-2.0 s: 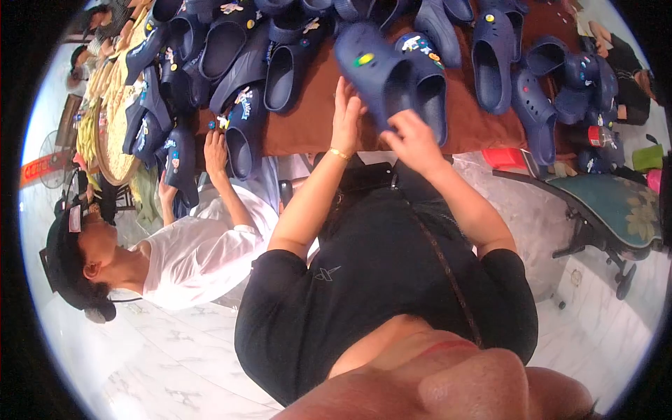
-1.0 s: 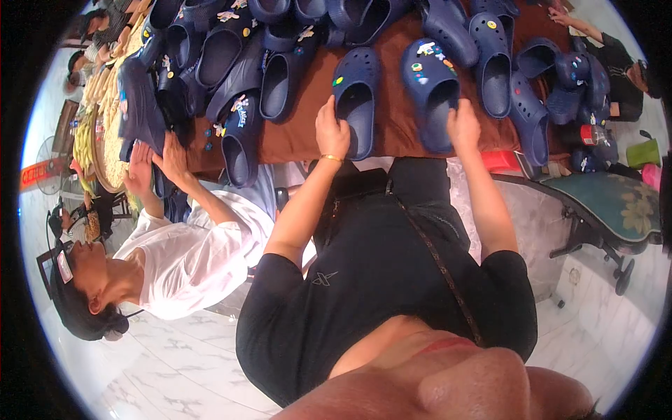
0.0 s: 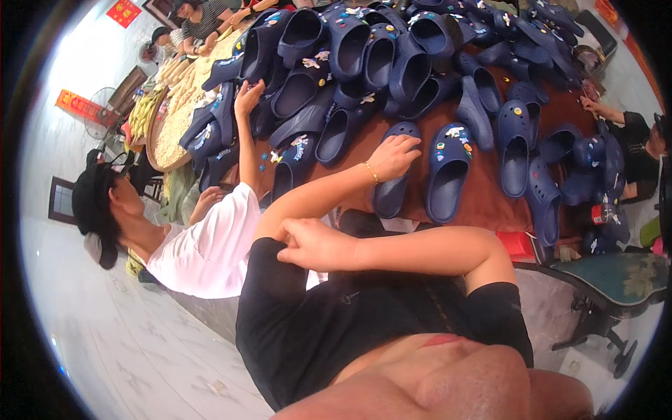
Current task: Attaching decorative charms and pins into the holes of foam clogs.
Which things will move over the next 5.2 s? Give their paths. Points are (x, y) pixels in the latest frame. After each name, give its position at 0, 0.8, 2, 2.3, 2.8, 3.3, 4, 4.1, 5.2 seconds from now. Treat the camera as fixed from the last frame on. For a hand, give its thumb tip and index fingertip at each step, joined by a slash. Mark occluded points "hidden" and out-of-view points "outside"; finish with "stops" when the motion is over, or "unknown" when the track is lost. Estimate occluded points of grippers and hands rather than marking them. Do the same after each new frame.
round green, white and orange charm: (440, 146) (440, 146) (440, 146) (440, 146) (440, 146) (442, 146) hidden hidden (417, 137)
left hand: (409, 162)/(418, 154) (411, 172)/(416, 166) (542, 330)/(549, 313) (530, 341)/(534, 330) (462, 407)/(478, 401) (407, 182)/(412, 175) (403, 178)/(402, 172) stops
right hand: (285, 250)/(287, 245) (288, 264)/(311, 258) (538, 100)/(539, 95) (547, 130)/(546, 126) (487, 130)/(482, 123) (446, 141)/(450, 140) (442, 151)/(444, 149) (442, 150)/(444, 148) (415, 136)/(418, 134)

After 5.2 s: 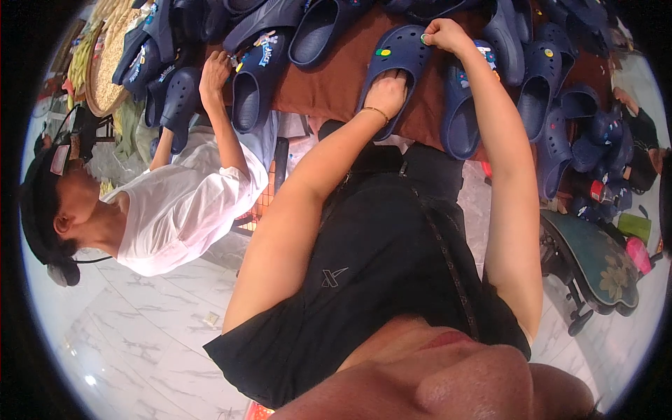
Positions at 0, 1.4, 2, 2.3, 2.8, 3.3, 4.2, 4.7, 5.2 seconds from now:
round green, white and orange charm: (425, 38) (429, 38) (426, 36) (425, 37) (420, 36) (438, 47) stops
small blue charm: hidden hidden hidden hidden hidden hidden (434, 51) (400, 58) (368, 67)
right hand: (423, 37)/(427, 34) (432, 41)/(436, 41) (425, 41)/(430, 47) (423, 42)/(434, 55) (417, 36)/(421, 25) (457, 41)/(458, 38) (437, 52)/(442, 46) (413, 46)/(419, 35) (415, 42)/(423, 31)

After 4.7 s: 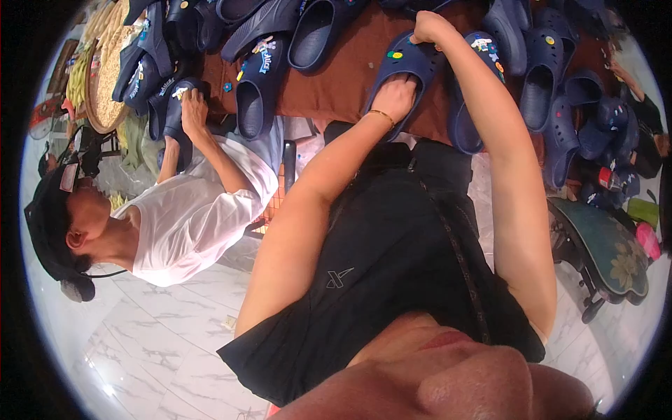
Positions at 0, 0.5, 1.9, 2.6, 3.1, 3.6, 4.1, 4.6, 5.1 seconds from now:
small blue charm: (402, 55) (371, 65) hidden (418, 39) (409, 37) (396, 31) hidden hidden hidden
right hand: (414, 41)/(419, 30) (416, 37)/(424, 26) (390, 23)/(388, 18) (417, 38)/(420, 33) (414, 36)/(422, 29) (461, 36)/(463, 35) (498, 72)/(501, 79) (500, 74)/(506, 75) (498, 59)/(504, 61)

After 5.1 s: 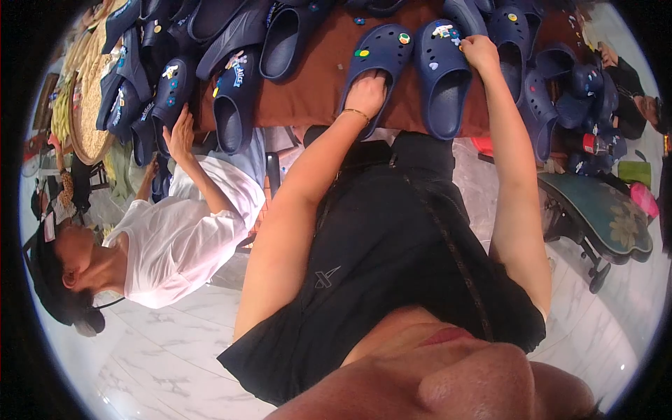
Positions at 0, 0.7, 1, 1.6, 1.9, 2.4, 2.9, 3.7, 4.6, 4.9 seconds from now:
white rabbit charm: (443, 30) (443, 30) (443, 30) hidden hidden hidden (426, 30) (376, 40) (341, 28) (341, 28)
right hand: (461, 43)/(467, 44) (453, 46)/(461, 42) (434, 43)/(439, 40) (402, 53)/(408, 46) (398, 54)/(403, 44) (439, 36)/(442, 30) (436, 36)/(436, 28) (382, 36)/(389, 27) (379, 36)/(367, 26) (357, 27)/(351, 19)

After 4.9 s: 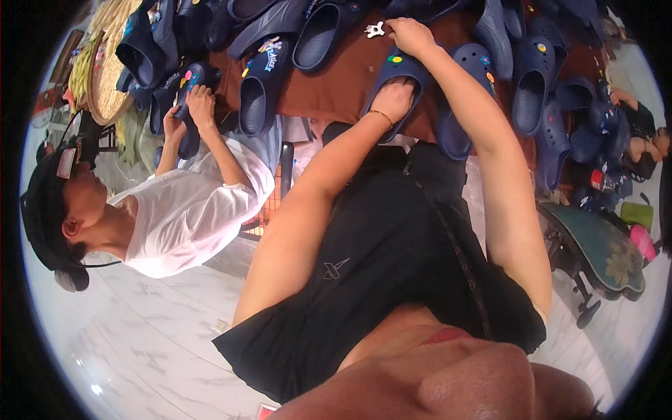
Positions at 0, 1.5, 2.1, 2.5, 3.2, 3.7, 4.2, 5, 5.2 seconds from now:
navy clog with green and yellow charms: hidden (407, 80) (400, 83) (397, 81) (404, 80) (402, 77) outside hidden hidden
navy clog with many cartoon charms: (460, 105) (460, 105) (460, 105) (460, 105) (460, 105) (465, 98) (465, 98) (446, 89) (412, 80)
white rabbit charm: (375, 29) (415, 40) (406, 45) (406, 47) (412, 47) (412, 47) (412, 47) hidden hidden
right hand: (394, 33)/(389, 25) (419, 39)/(418, 34) (416, 44)/(416, 43) (418, 57)/(419, 55) (502, 85)/(500, 78) (475, 115)/(483, 110) (471, 117)/(480, 111) (489, 109)/(500, 104) (549, 131)/(566, 140)

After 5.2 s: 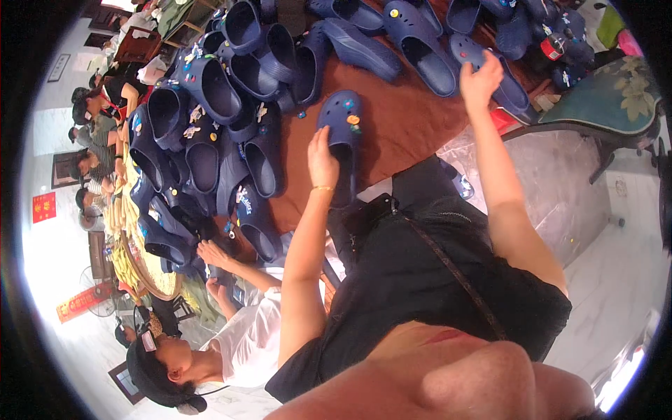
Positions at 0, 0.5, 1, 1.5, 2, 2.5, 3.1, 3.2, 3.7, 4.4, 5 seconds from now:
navy clog with many cartoon charms: (340, 145) (321, 153) (314, 165) stops
navy clog with small red charm: (491, 76) (492, 64) (372, 142) (361, 146) (355, 145) (353, 143) (357, 143) stops
navy foam clog: (420, 48) (420, 48) (420, 48) (420, 48) (426, 71) (431, 100) (409, 109) stops
round yellow smiley charm: (395, 13) (395, 13) (395, 13) (395, 13) (395, 13) (395, 13) (425, 55) (430, 53) (404, 73) (359, 110) (355, 113)
left hand: (326, 152)/(326, 129) (308, 162)/(301, 147) (301, 175)/(292, 160) (356, 173)/(344, 157) (351, 165)/(336, 146) (365, 167)/(364, 154) (366, 155)/(366, 147) stops
right hand: (470, 66)/(488, 56) (492, 73)/(502, 73) (375, 139)/(374, 129) (389, 115)/(387, 108) (456, 90)/(462, 80) (463, 75)/(464, 66) (434, 50)/(438, 41) (435, 52)/(440, 41) (421, 51)/(423, 45) (364, 109)/(362, 104) (359, 109)/(364, 108)

